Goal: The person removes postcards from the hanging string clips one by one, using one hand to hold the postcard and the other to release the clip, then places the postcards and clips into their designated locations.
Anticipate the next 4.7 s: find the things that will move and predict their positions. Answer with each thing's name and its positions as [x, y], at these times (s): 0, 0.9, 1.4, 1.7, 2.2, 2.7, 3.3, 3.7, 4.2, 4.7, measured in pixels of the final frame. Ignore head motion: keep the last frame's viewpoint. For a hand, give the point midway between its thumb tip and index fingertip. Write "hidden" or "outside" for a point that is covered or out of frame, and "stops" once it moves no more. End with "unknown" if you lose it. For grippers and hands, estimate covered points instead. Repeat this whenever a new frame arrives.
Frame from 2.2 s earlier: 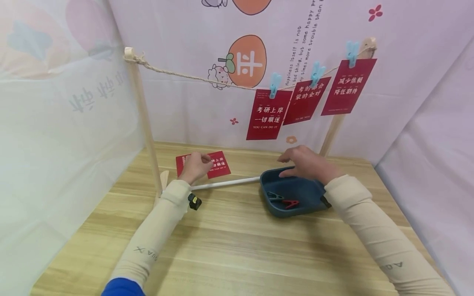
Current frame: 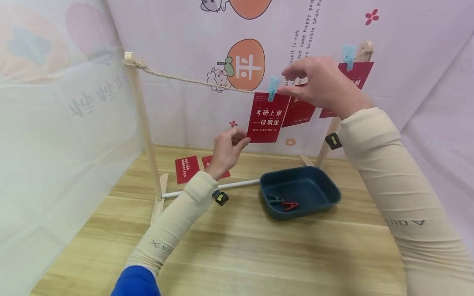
red postcard reading 考研上岸: [267, 118] [270, 115] [270, 115] [270, 116] [264, 119] [255, 122] [247, 125] [242, 126] [241, 132] [241, 137]
light blue clothespin: [273, 89] [274, 89] [276, 87] [277, 83] [283, 87] [284, 105] [285, 128] [288, 138] [291, 151] [291, 157]
left hand: [254, 137] [257, 136] [256, 135] [256, 136] [252, 138] [246, 141] [239, 142] [235, 144] [235, 148] [235, 153]
right hand: [284, 83] [277, 80] [279, 78] [284, 72] [288, 78] [288, 102] [289, 127] [291, 137] [291, 152] [291, 160]

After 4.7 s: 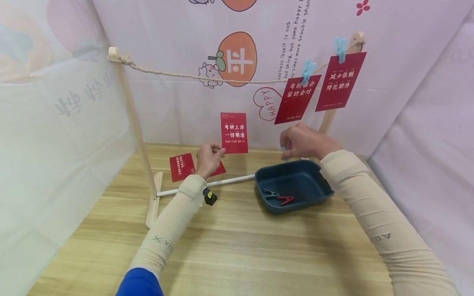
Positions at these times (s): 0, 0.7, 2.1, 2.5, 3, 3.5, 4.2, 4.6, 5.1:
red postcard reading 考研上岸: [234, 133] [236, 142] [239, 158] [240, 159] [242, 166] stops
light blue clothespin: [285, 152] [289, 164] hidden hidden [290, 190] stops
left hand: [229, 149] [230, 157] [238, 170] [236, 170] [233, 163] [235, 158] [245, 148] [251, 144] [257, 138]
right hand: [285, 155] [290, 167] [290, 184] [289, 188] [285, 177] [281, 164] [282, 150] [288, 142] [296, 131]

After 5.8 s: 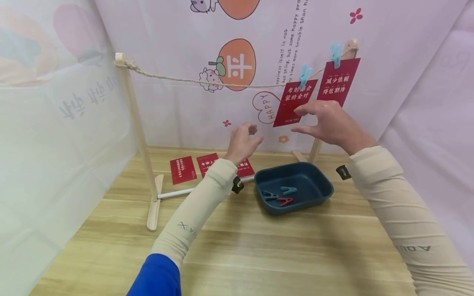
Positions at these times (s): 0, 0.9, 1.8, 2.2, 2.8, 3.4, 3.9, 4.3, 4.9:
left hand: [265, 131] [274, 124] [280, 125] [282, 124] [281, 124] [282, 124] [282, 125] [280, 125] [276, 126]
right hand: [299, 123] [309, 102] [312, 75] [315, 68] [310, 68] [306, 73] [308, 73] [308, 71] [310, 62]

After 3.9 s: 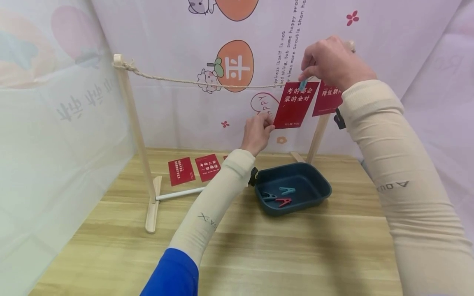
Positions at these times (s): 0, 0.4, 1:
right hand: [306, 75] [306, 73] [308, 63]

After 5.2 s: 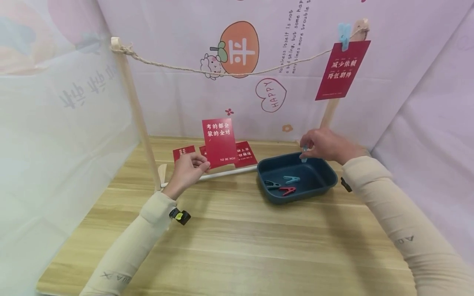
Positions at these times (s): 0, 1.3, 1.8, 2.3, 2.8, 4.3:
red postcard reading 考的都会: [220, 142] [190, 185] [190, 197] [186, 203] [185, 207] [183, 210]
light blue clothespin: [304, 154] [305, 174] hidden hidden hidden [303, 189]
left hand: [213, 164] [181, 209] [178, 219] [176, 224] [173, 226] [209, 177]
right hand: [305, 154] [306, 174] [303, 179] [302, 184] [304, 186] [299, 156]

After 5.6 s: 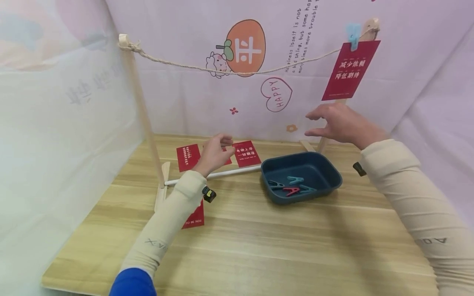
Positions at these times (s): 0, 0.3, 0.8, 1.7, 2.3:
left hand: [238, 144] [247, 141] [264, 136] [294, 121] [313, 109]
right hand: [310, 128] [314, 122] [326, 109] [366, 49] [366, 28]

